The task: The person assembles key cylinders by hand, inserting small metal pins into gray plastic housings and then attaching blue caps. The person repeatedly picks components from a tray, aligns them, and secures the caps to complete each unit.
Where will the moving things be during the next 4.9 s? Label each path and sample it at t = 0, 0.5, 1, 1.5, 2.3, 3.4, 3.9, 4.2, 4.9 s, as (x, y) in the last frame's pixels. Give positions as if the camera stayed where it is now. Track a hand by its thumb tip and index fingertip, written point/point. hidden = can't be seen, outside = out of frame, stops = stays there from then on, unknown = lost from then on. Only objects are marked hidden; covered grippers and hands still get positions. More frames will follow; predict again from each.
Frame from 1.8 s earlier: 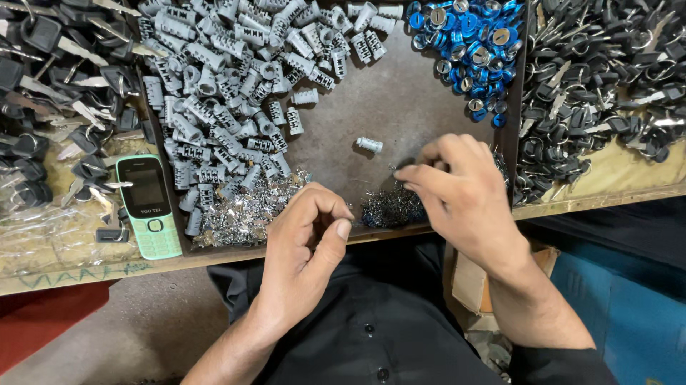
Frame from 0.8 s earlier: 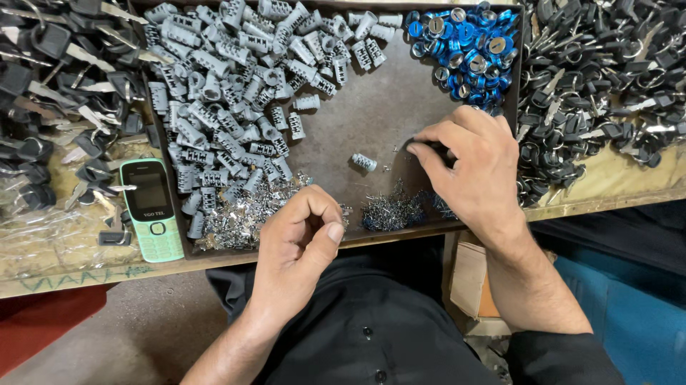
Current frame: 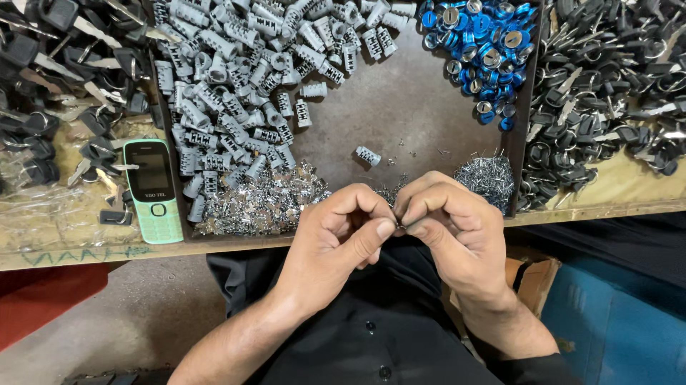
small metal lock part: (398, 227) (394, 233) (368, 210) (369, 210) (369, 211) (376, 214) stops
left hand: (388, 223)/(388, 227) (385, 232)/(381, 236) (366, 216)/(360, 217) (367, 215)/(358, 216) (365, 216)/(357, 219) (372, 213)/(368, 218) (359, 203)/(364, 209) (362, 204)/(366, 211) (364, 209)/(364, 213)
right hand: (408, 222)/(408, 222) (403, 233)/(402, 228) (464, 147)/(479, 135) (448, 159)/(448, 154) (435, 163)/(451, 161) (401, 198)/(410, 194) (377, 210)/(390, 205) (376, 212)/(392, 207) (376, 213)/(389, 210)

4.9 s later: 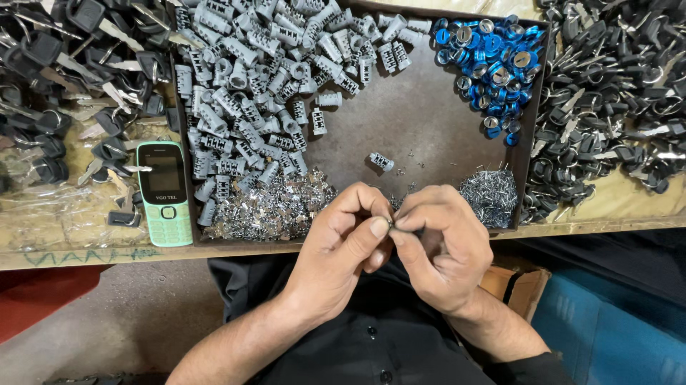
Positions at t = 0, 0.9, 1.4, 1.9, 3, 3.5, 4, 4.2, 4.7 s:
gray plastic cylinder housing: (382, 161) (382, 161) (382, 161) (382, 161) (393, 215) (389, 231) (387, 224) (383, 217) hidden
small metal lock part: (391, 224) (392, 225) (393, 224) (382, 224) (375, 219) hidden hidden hidden hidden
left hand: (382, 219)/(381, 223) (382, 223)/(383, 228) (386, 223)/(384, 227) (378, 221)/(373, 225) (369, 219)/(365, 224) (378, 236)/(360, 235) (387, 231)/(386, 216) (376, 237)/(387, 221) (342, 212)/(344, 206)
right hand: (392, 223)/(407, 221) (392, 226)/(403, 225) (394, 223)/(407, 220) (389, 221)/(396, 211) (397, 219)/(394, 192) (391, 224)/(389, 210) (400, 223)/(401, 207) (371, 228)/(397, 204) (438, 81)/(438, 65)

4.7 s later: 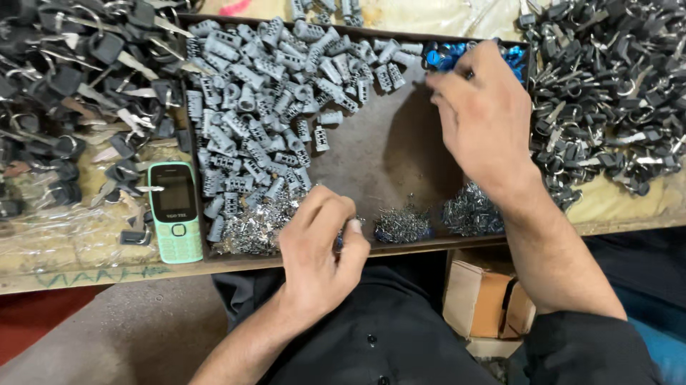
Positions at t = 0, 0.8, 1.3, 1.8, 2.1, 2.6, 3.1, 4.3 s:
blue metal cap: hidden (416, 209) (407, 232) (393, 226) (385, 222) (392, 223) (394, 224) hidden
pair of black-headed keys: hidden hidden hidden hidden hidden (617, 131) (573, 220) (403, 233)
left hand: (349, 224)/(351, 218) (382, 239)/(382, 232) (401, 244)/(396, 240) (414, 242)/(418, 227) (392, 227)/(394, 214) (396, 227)/(397, 215) (392, 226)/(403, 217) (365, 257)/(387, 223)
right hand: (432, 100)/(432, 86) (434, 205)/(435, 195) (417, 239)/(410, 221) (394, 259)/(410, 222) (545, 163)/(572, 134) (627, 137)/(637, 125) (590, 196)/(587, 202) (401, 249)/(409, 225)

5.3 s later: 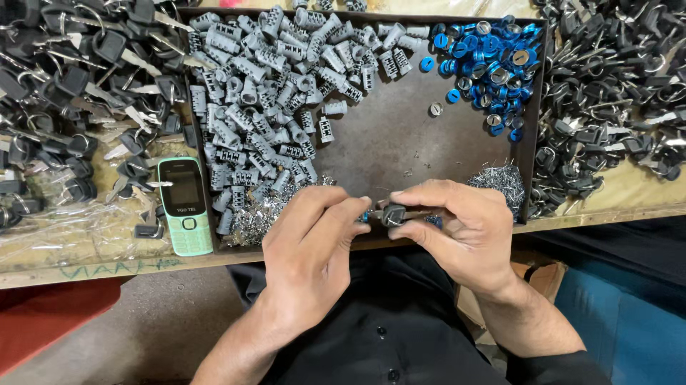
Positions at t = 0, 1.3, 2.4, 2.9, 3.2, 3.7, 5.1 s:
blue metal cap: (364, 216) hidden (376, 133) stops
pair of black-headed keys: (393, 215) (396, 175) (384, 123) stops
small metal lock part: hidden hidden hidden (367, 223) (382, 235) (392, 231) (368, 236)
left hand: (360, 223)/(361, 201) (384, 198)/(364, 150) (286, 198)/(270, 194) (360, 240)/(345, 223) (376, 245)/(374, 234) (388, 235)/(383, 235) (365, 241)/(354, 243)
right hand: (396, 229)/(399, 198) (410, 183)/(409, 144) (331, 218)/(330, 215) (377, 226)/(379, 216) (392, 244)/(389, 238) (432, 193)/(443, 174) (437, 176)/(442, 165)

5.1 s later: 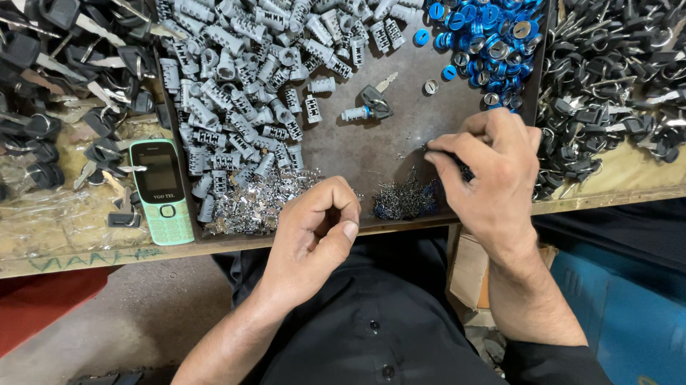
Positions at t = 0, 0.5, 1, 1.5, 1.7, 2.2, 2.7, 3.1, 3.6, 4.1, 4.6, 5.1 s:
small metal lock part: (357, 222) (358, 221) (366, 223) (366, 225) (387, 222) (390, 229) (388, 225) (392, 223) (388, 210) (391, 204) (379, 202) (380, 203)
left hand: (353, 228)/(342, 230) (353, 228)/(342, 229) (362, 227)/(349, 230) (361, 230)/(351, 233) (383, 224)/(375, 227) (382, 233)/(382, 234) (382, 227)/(379, 232) (386, 222)/(384, 228) (382, 209)/(377, 215) (389, 212)/(379, 210) (374, 204)/(367, 206) (375, 205)/(370, 209)
right hand: (431, 159)/(437, 147) (441, 154)/(432, 143) (458, 148)/(465, 143) (447, 149)/(447, 142) (418, 202)/(422, 194) (395, 229)/(405, 225) (400, 227)/(398, 218) (405, 221)/(402, 209) (402, 213)/(402, 199) (399, 205)/(401, 196) (472, 153)/(479, 137) (474, 156)/(476, 142)

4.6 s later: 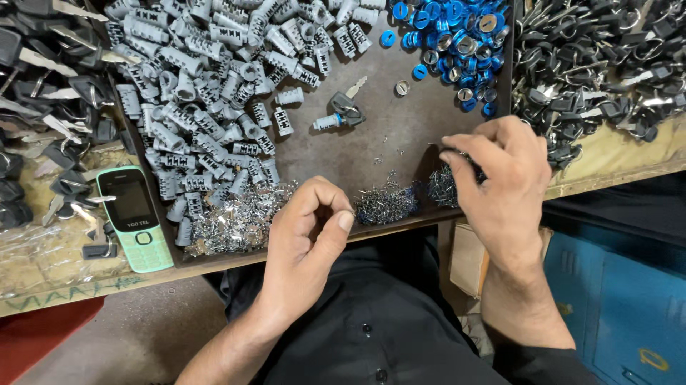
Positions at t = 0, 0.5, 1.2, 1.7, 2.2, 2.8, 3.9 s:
gray plastic cylinder housing: (283, 121) (283, 121) (283, 121) (283, 121) (283, 121) (283, 121) (360, 236)
small metal lock part: (353, 214) (354, 216) (351, 217) (359, 233) (350, 236) (312, 228) hidden
left hand: (348, 217)/(341, 219) (348, 218)/(344, 222) (344, 219)/(340, 224) (348, 231)/(351, 234) (341, 232)/(342, 235) (299, 226)/(302, 228) (326, 255)/(324, 255)
right hand: (446, 154)/(451, 138) (449, 157)/(449, 143) (431, 154)/(434, 148) (363, 234)/(376, 228) (351, 241)/(366, 234) (347, 188)/(354, 165) (351, 246)/(343, 230)

